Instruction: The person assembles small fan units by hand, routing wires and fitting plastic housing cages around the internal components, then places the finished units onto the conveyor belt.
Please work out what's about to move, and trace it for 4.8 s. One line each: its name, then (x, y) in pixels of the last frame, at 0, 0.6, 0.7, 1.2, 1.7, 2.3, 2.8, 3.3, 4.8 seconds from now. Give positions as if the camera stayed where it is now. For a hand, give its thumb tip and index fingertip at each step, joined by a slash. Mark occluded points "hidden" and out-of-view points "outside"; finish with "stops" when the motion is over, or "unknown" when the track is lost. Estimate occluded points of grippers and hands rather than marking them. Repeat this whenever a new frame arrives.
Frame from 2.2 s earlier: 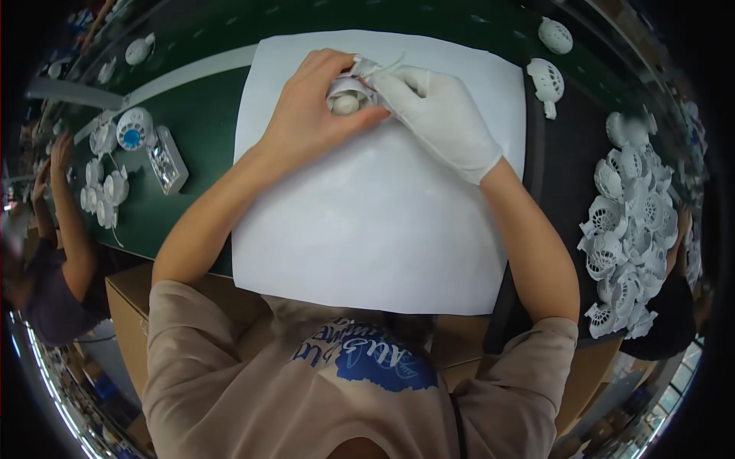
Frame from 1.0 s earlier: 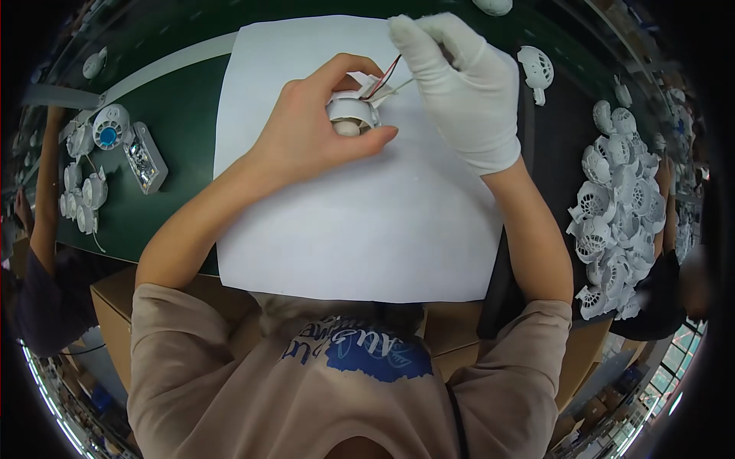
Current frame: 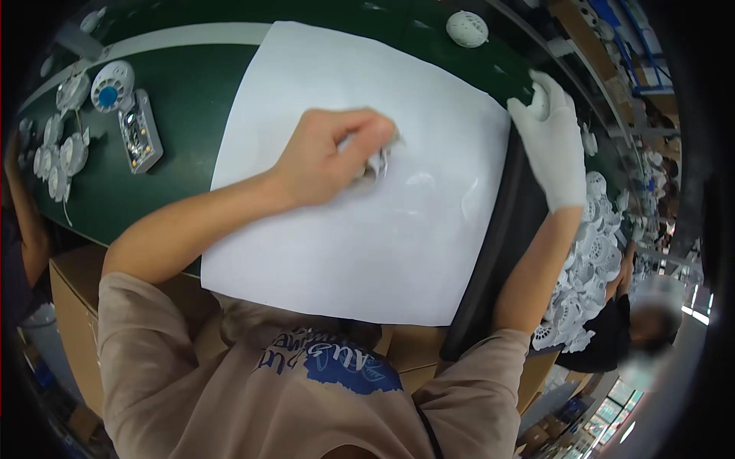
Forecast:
white fan body with wires: (370, 158) (340, 104) (343, 105) (350, 137) (358, 126) (368, 146) (367, 156) (346, 144) (374, 164)
white plastic fan cage: (537, 103) (383, 138) (405, 118) (361, 153) (360, 138) (364, 155) (363, 163) (344, 152) (369, 170)
left hand: (385, 128)/(386, 140) (327, 54)/(353, 75) (326, 50)/(359, 73) (336, 85)/(385, 95) (351, 82)/(377, 82) (369, 107)/(383, 94) (375, 115)/(375, 133) (337, 72)/(369, 126) (376, 118)/(370, 144)
right hand: (518, 102)/(530, 80) (377, 161)/(377, 116) (385, 130)/(405, 82) (352, 162)/(353, 126) (359, 141)/(381, 97) (368, 138)/(395, 147) (367, 155)/(386, 156) (368, 153)/(380, 172) (358, 165)/(361, 162)

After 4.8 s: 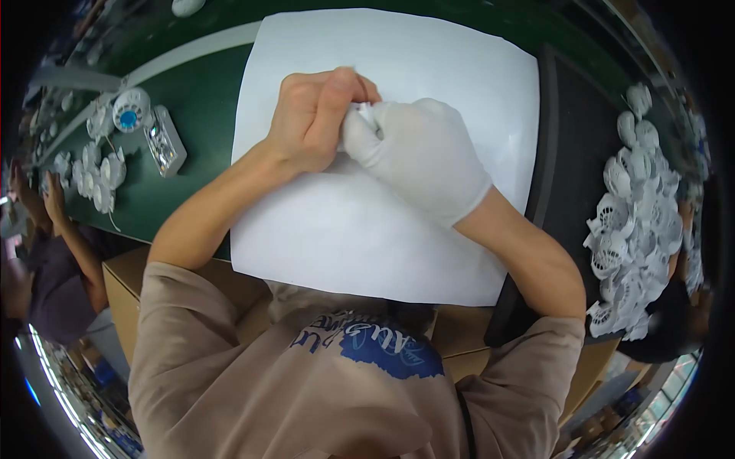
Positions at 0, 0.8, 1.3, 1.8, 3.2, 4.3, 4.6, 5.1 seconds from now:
white fan body with wires: (357, 124) (270, 5) outside outside outside hidden hidden hidden
white plastic fan cage: (351, 131) (267, 8) outside outside outside hidden hidden hidden
white fan body with wires: (551, 28) (551, 28) outside (353, 42) (403, 152) (329, 56) (350, 74) (368, 99)
white plastic fan cage: hidden hidden hidden hidden (627, 154) (392, 135) (386, 101) (369, 113)
left hand: (346, 76)/(368, 108) outside outside (382, 56)/(377, 21) (417, 172)/(438, 152) (311, 26)/(336, 29) (312, 33)/(370, 34) (348, 48)/(377, 56)
right hand: (355, 131)/(364, 128) (369, 83)/(377, 99) (415, 32)/(409, 40) (429, 29)/(410, 39) (615, 162)/(617, 152) (369, 137)/(356, 94) (356, 109)/(356, 61) (380, 95)/(394, 75)

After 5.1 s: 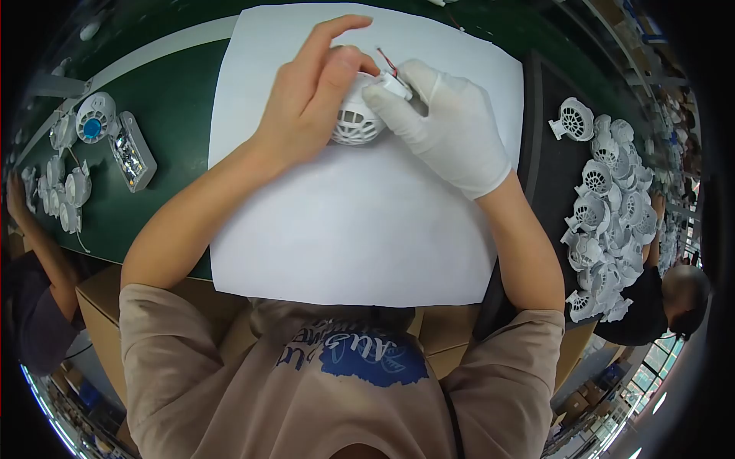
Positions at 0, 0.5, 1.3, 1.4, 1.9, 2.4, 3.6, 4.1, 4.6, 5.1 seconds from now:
white fan body with wires: (359, 104) (345, 97) (344, 102) (343, 105) (350, 119) (353, 134) hidden hidden hidden hidden
white plastic fan cage: (355, 117) (339, 106) (337, 110) (337, 113) (342, 129) (345, 144) hidden hidden hidden hidden
white fan body with wires: hidden hidden hidden hidden hidden hidden outside (299, 64) (331, 77) (335, 74)
left hand: (347, 50)/(372, 59) (338, 37)/(359, 87) (319, 31)/(367, 80) (327, 32)/(370, 86) (360, 69)/(379, 33) (375, 84)/(384, 65) outside (386, 76)/(368, 42) (367, 94)/(359, 67) (349, 88)/(350, 68)
right hand: (375, 102)/(389, 80) (374, 104)/(384, 128) (370, 125)/(395, 146) (375, 117)/(401, 143) (384, 77)/(378, 100) (366, 108)/(376, 123) (371, 102)/(360, 102) (430, 31)/(406, 42) (398, 71)/(394, 106) (398, 58)/(397, 92)

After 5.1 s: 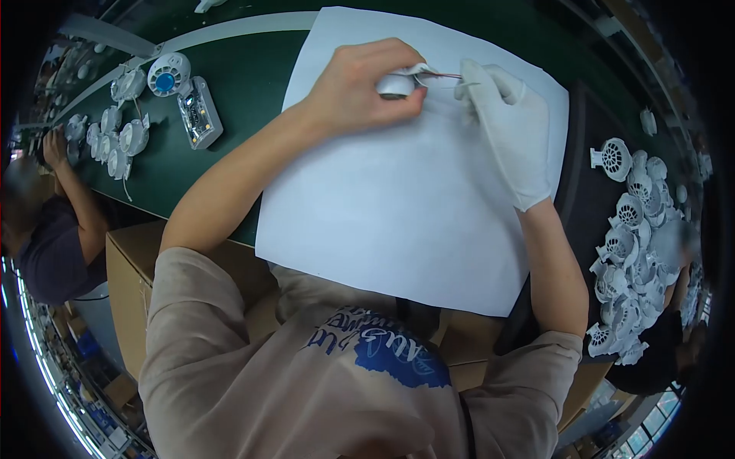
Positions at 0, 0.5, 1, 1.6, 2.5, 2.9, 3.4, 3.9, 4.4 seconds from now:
white fan body with wires: (396, 85) (425, 94) (483, 185) (327, 46) (372, 47) (387, 60) (368, 68) (378, 68) (359, 74)
white plastic fan cage: (614, 160) (614, 160) (614, 160) (493, 108) (405, 100) (398, 98) (382, 93) (387, 100) (379, 108)
left hand: (417, 91)/(420, 73) (431, 99)/(432, 73) (450, 201)/(469, 178) (424, 77)/(425, 63) (381, 46)/(427, 55) (407, 58)/(422, 62) (392, 38)/(402, 92) (397, 61)/(418, 51) (432, 97)/(446, 54)
right hand: (464, 68)/(459, 99) (453, 85)/(440, 109) (449, 132)/(441, 145) (490, 144)/(487, 110) (401, 122)/(398, 70) (427, 105)/(439, 94) (418, 93)/(422, 121) (431, 70)/(431, 97) (419, 104)/(422, 124)

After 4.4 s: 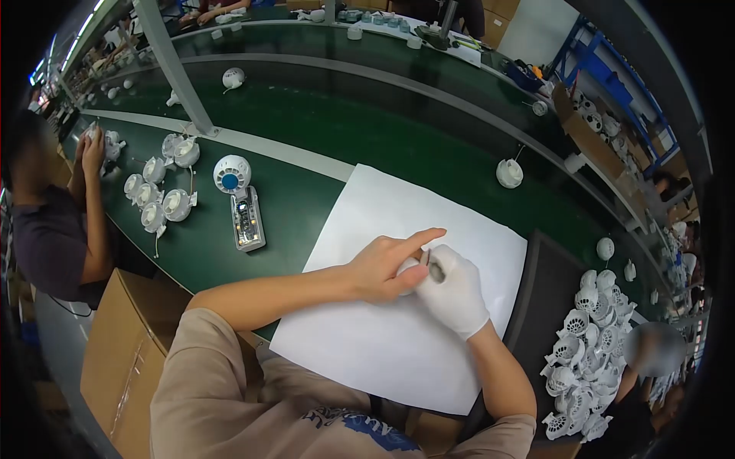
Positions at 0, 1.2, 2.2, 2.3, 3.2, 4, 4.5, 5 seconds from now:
white fan body with wires: (410, 273) (379, 168) (379, 168) (379, 168) (379, 168) (379, 168) (379, 168) hidden
white plastic fan cage: (407, 280) (379, 168) (379, 168) (379, 168) (379, 168) (379, 168) (379, 168) hidden
white fan body with wires: (510, 173) (510, 173) (426, 259) (425, 257) (437, 265) (430, 301) (418, 270) (398, 233)
white plastic fan cage: hidden hidden hidden hidden hidden (577, 291) (467, 284) (443, 263)
left hand: (428, 265)/(441, 232) (481, 160)/(478, 148) (429, 250)/(433, 244) (430, 262)/(433, 246) (431, 270)/(441, 245) (437, 314)/(450, 297) (439, 277)/(441, 259) (422, 223)/(418, 212)
right hand: (417, 265)/(417, 277) (424, 259)/(423, 266) (440, 246)/(447, 259) (445, 243)/(449, 257) (472, 236)/(472, 235) (577, 289)/(583, 282) (487, 268)/(494, 254) (445, 274)/(451, 248)

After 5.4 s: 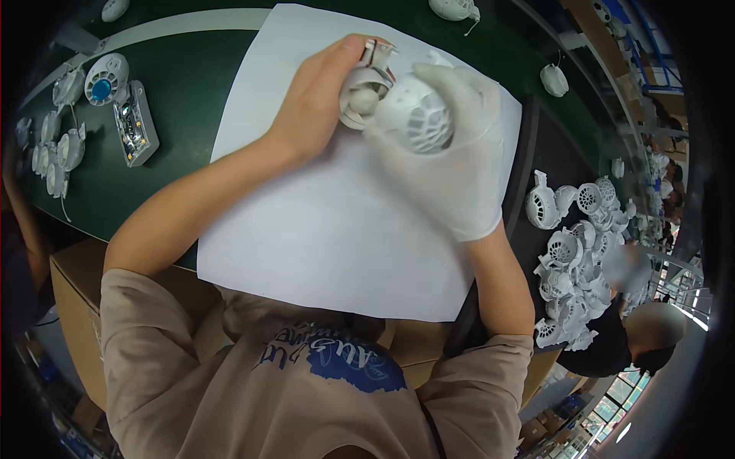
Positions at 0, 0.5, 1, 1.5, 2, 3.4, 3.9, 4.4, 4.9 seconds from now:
white fan body with wires: (364, 96) (381, 121) (383, 131) (386, 144) (368, 130) outside stops
white plastic fan cage: (415, 117) (392, 138) (377, 141) (381, 153) (361, 137) outside stops
white fan body with wires: (554, 79) (554, 79) (554, 79) (554, 79) (554, 79) (554, 79) (450, 109) (396, 111) (413, 149)
left hand: (357, 39)/(393, 61) (353, 55)/(412, 75) (378, 73)/(400, 82) (392, 96)/(388, 112) (369, 71)/(382, 92) outside (441, 98)/(423, 65) (401, 114)/(401, 83) (422, 169)/(427, 129)
right hand: (393, 120)/(419, 72) (371, 149)/(371, 108) (391, 133)/(404, 105) (384, 138)/(402, 144) (383, 131)/(387, 147) (389, 122)/(394, 137) (464, 65)/(448, 70) (462, 76)/(442, 97) (476, 76)/(462, 84)

